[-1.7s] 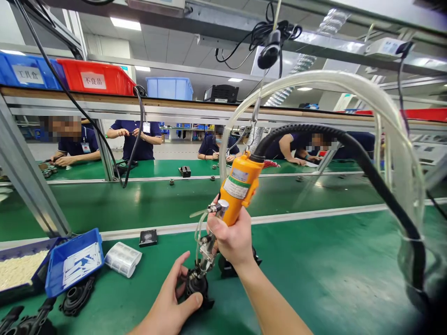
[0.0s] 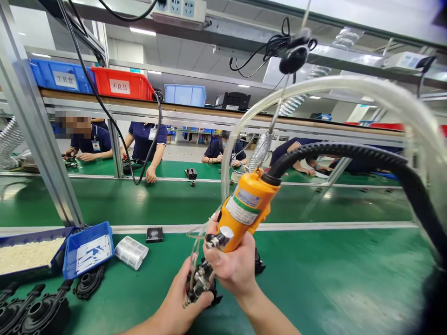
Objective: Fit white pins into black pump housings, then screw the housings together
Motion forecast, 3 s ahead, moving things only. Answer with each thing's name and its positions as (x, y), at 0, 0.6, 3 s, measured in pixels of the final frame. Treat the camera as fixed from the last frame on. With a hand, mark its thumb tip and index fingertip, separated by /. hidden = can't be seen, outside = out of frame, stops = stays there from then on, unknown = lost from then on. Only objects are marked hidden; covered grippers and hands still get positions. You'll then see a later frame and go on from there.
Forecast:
orange electric screwdriver: (242, 210) (297, 203) (267, 196)
black pump housing: (204, 288) (213, 299) (201, 272)
left hand: (211, 295)/(201, 253) (216, 306)/(199, 254) (199, 276)/(187, 247)
right hand: (199, 244)/(212, 225) (264, 229)/(250, 203) (237, 221)/(234, 201)

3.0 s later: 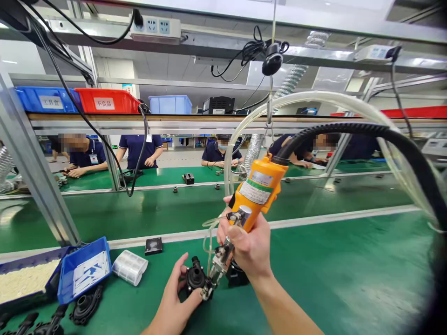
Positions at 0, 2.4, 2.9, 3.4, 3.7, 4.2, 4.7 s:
orange electric screwdriver: (253, 195) hidden hidden (253, 196) (257, 195) (243, 195) (233, 197)
black pump housing: (196, 281) (231, 270) stops
black pump housing: hidden outside outside (203, 298) stops
left hand: (200, 287)/(188, 255) outside/(172, 295) outside/(118, 292) (210, 317)/(192, 259) (204, 304)/(194, 263) (208, 305)/(196, 264) (210, 307)/(196, 265)

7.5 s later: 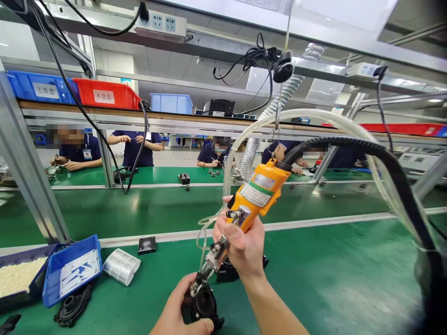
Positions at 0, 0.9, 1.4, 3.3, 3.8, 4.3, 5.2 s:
orange electric screwdriver: (256, 195) (222, 207) (272, 201) (272, 204) (262, 203) (253, 202) (233, 205)
black pump housing: (202, 309) (203, 310) (190, 284) (220, 274) stops
black pump housing: hidden hidden hidden outside outside (117, 332) (193, 301)
left hand: (207, 327)/(199, 276) (213, 328)/(208, 289) (196, 287)/(185, 255) (224, 279)/(202, 243) outside/(55, 279) outside/(134, 280) (191, 302)/(183, 267)
right hand: (220, 220)/(226, 200) (187, 235)/(202, 219) (228, 223)/(238, 202) (246, 236)/(246, 215) unknown

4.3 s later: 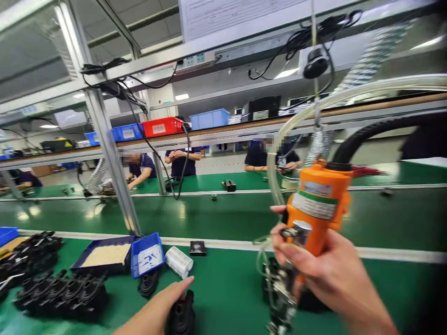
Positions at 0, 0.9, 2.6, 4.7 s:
orange electric screwdriver: (313, 210) (285, 213) hidden (300, 208)
black pump housing: (182, 316) (252, 317) (253, 318) outside
left hand: outside/(190, 279) (251, 319)/(238, 281) outside/(250, 285) outside/(265, 306)
right hand: (268, 236)/(273, 212) (248, 238)/(262, 221) unknown

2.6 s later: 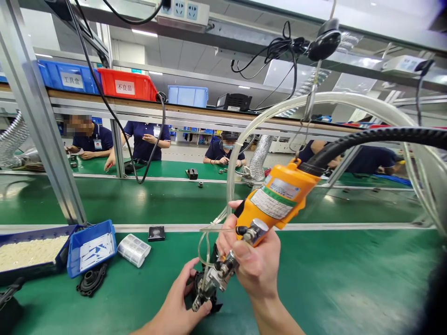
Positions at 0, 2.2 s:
black pump housing: (205, 290) (209, 308)
left hand: (209, 304)/(201, 259) outside/(211, 274)

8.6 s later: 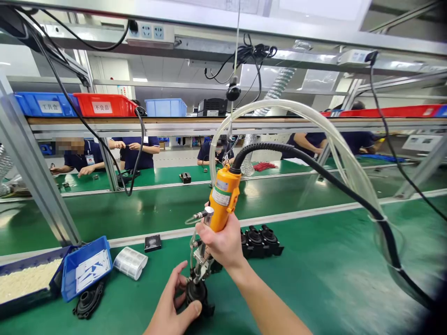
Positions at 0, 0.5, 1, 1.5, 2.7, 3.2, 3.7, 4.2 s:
orange electric screwdriver: (222, 200) (260, 197) (237, 201) (212, 216) (242, 190) (245, 192) (235, 195) (220, 208)
black pump housing: (198, 297) (200, 295) (202, 300) (201, 303) (208, 308) stops
left hand: (196, 302)/(187, 266) (202, 309)/(192, 268) (205, 308)/(196, 269) (207, 305)/(196, 263) (213, 328)/(201, 277) (212, 327)/(200, 276) (215, 328)/(206, 278) (216, 328)/(209, 284)
right hand: (194, 224)/(207, 213) (224, 229)/(231, 206) (197, 235)/(211, 211) (177, 251)/(194, 233) (213, 214)/(219, 197) (213, 219)/(220, 199) (203, 225)/(214, 201) (185, 244)/(200, 223)

